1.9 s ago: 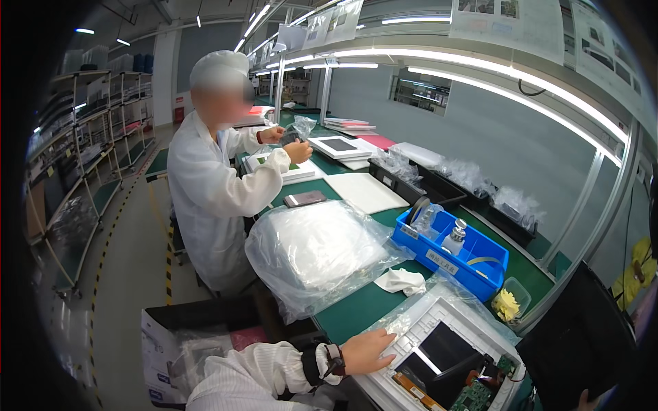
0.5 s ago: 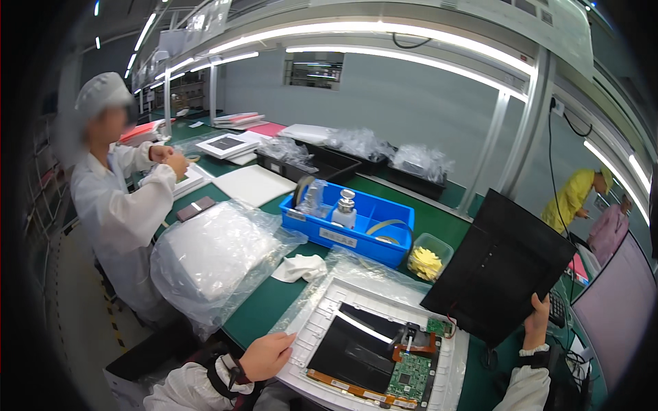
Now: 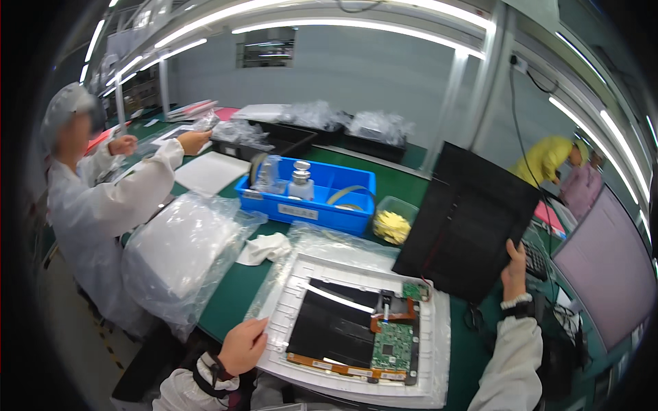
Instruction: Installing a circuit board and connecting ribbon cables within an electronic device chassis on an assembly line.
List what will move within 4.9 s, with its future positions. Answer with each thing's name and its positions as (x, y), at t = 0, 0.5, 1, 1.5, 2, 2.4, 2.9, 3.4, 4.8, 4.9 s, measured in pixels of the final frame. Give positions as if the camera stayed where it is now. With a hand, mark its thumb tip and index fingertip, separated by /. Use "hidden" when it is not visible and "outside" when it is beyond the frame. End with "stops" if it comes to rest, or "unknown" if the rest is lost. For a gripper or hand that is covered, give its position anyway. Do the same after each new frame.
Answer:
black-handled scissors: (473, 313) (473, 313) (476, 316) (476, 332) (468, 364) (471, 355) stops
long black tape strip with yellow backing: (352, 190) (352, 190) (352, 190) (352, 190) (352, 190) (345, 155) (352, 203) (346, 241) (342, 289) (334, 286)
left hand: (265, 336)/(267, 322) (259, 337)/(264, 320) (293, 312)/(298, 286) (295, 250)/(296, 243) (364, 245)/(365, 239) (332, 163)/(340, 140) (321, 214)/(344, 154) (332, 273)/(355, 232) (379, 351)/(384, 350) (378, 339)/(379, 337)
right hand: (509, 240)/(508, 231) (502, 275)/(502, 283) (473, 327)/(478, 316) (477, 344)/(482, 329) (464, 381)/(471, 370) (461, 358)/(467, 344) (383, 263)/(380, 248) (394, 287)/(392, 261) (451, 361)/(449, 360) (464, 357)/(464, 356)

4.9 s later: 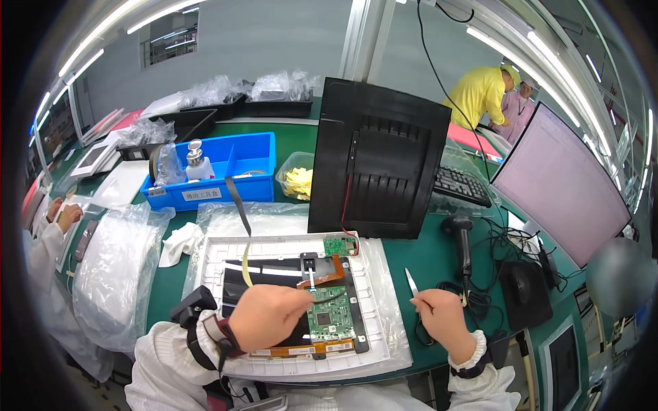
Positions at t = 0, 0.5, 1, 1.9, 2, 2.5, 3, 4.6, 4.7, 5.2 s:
black-handled scissors: (417, 302) (420, 307) (444, 295) (374, 363) (368, 363) (362, 361) (362, 362) (351, 348) (359, 345) (423, 303)
long black tape strip with yellow backing: (246, 262) (234, 257) (246, 254) (263, 259) (262, 260) (263, 264) (264, 265) (238, 275) (238, 275) (240, 280)
left hand: (304, 309)/(306, 307) (290, 293)/(293, 291) (310, 293)/(315, 292) (332, 336)/(332, 330) (332, 335)/(332, 329) (335, 337)/(334, 333) (334, 337)/(334, 334) (327, 326)/(326, 320) (321, 317)/(319, 311) (320, 327)/(319, 322)
right hand: (414, 305)/(415, 303) (426, 337)/(430, 315) (440, 328)/(436, 304) (368, 391)/(371, 346) (359, 392)/(362, 349) (353, 390)/(358, 350) (353, 389)/(357, 351) (358, 367)/(361, 342) (372, 365)/(374, 339) (435, 318)/(441, 302)

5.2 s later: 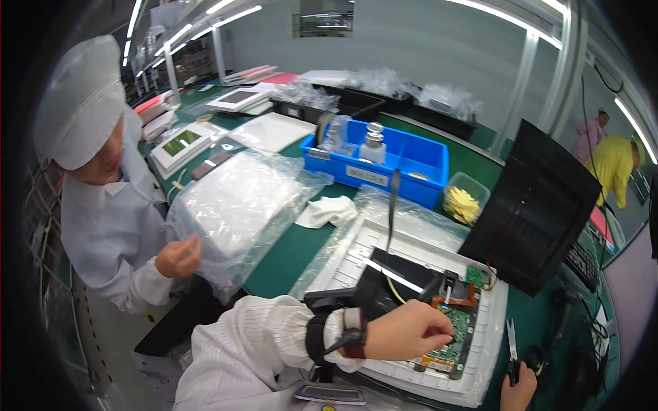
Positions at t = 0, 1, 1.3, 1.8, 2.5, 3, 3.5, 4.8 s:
small black tape piece: (448, 346) (436, 379) (439, 373) (438, 368) (438, 371) stops
left hand: (447, 342)/(445, 337) (437, 376)/(433, 378) (430, 378)/(438, 370) (425, 375)/(437, 366) (425, 377)/(434, 369) stops
right hand: (511, 374)/(523, 363) (436, 388)/(439, 382) (438, 376)/(440, 372) (433, 377)/(435, 372) (435, 379)/(435, 373) (436, 379)/(435, 375) (434, 379)/(433, 375) (430, 382)/(431, 375)

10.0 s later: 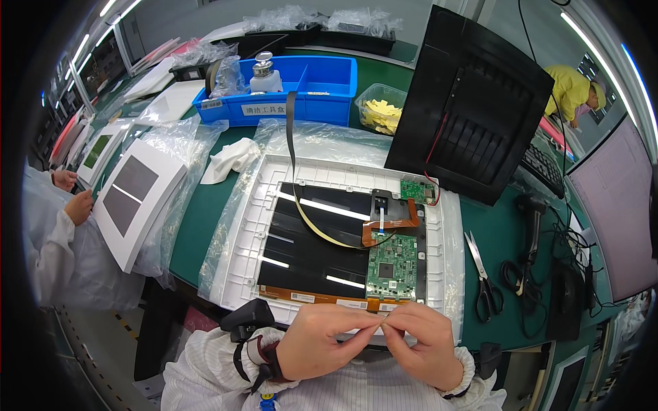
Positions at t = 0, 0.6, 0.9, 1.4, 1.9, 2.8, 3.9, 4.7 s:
small black tape piece: (383, 322) (384, 322) (383, 323) (382, 324) (383, 319) (394, 321) (409, 299) (414, 294)
small yellow tape backing piece: hidden hidden hidden hidden (381, 318) (346, 316) hidden hidden
right hand: (385, 330)/(383, 321) (385, 332)/(383, 322) (384, 334)/(384, 325) (381, 335)/(384, 327) (383, 329)/(385, 322) (396, 331)/(397, 325) (410, 304)/(409, 307) (417, 298)/(414, 298)

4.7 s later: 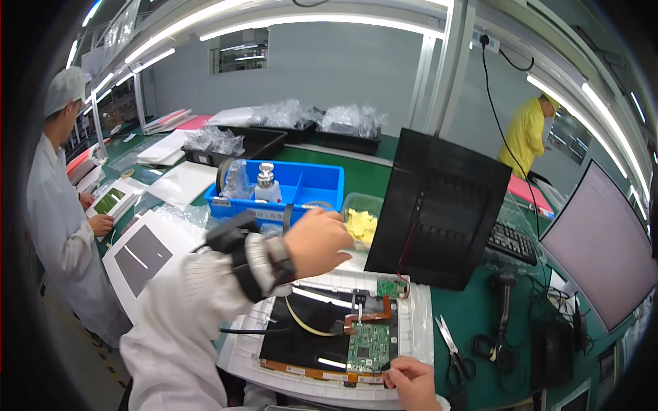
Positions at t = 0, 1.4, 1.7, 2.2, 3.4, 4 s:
small black tape piece: (386, 367) (382, 358) (388, 351) (380, 310) (383, 294) (382, 294)
left hand: (344, 259)/(342, 248) (369, 363)/(374, 357) (375, 360)/(382, 352) (376, 315)/(374, 311) (366, 301)/(376, 298) (363, 301)/(375, 298)
right hand: (388, 370)/(386, 370) (408, 367)/(405, 362) (396, 354)/(396, 349) (401, 311)/(399, 310) (388, 292)/(392, 290) (389, 293)/(393, 291)

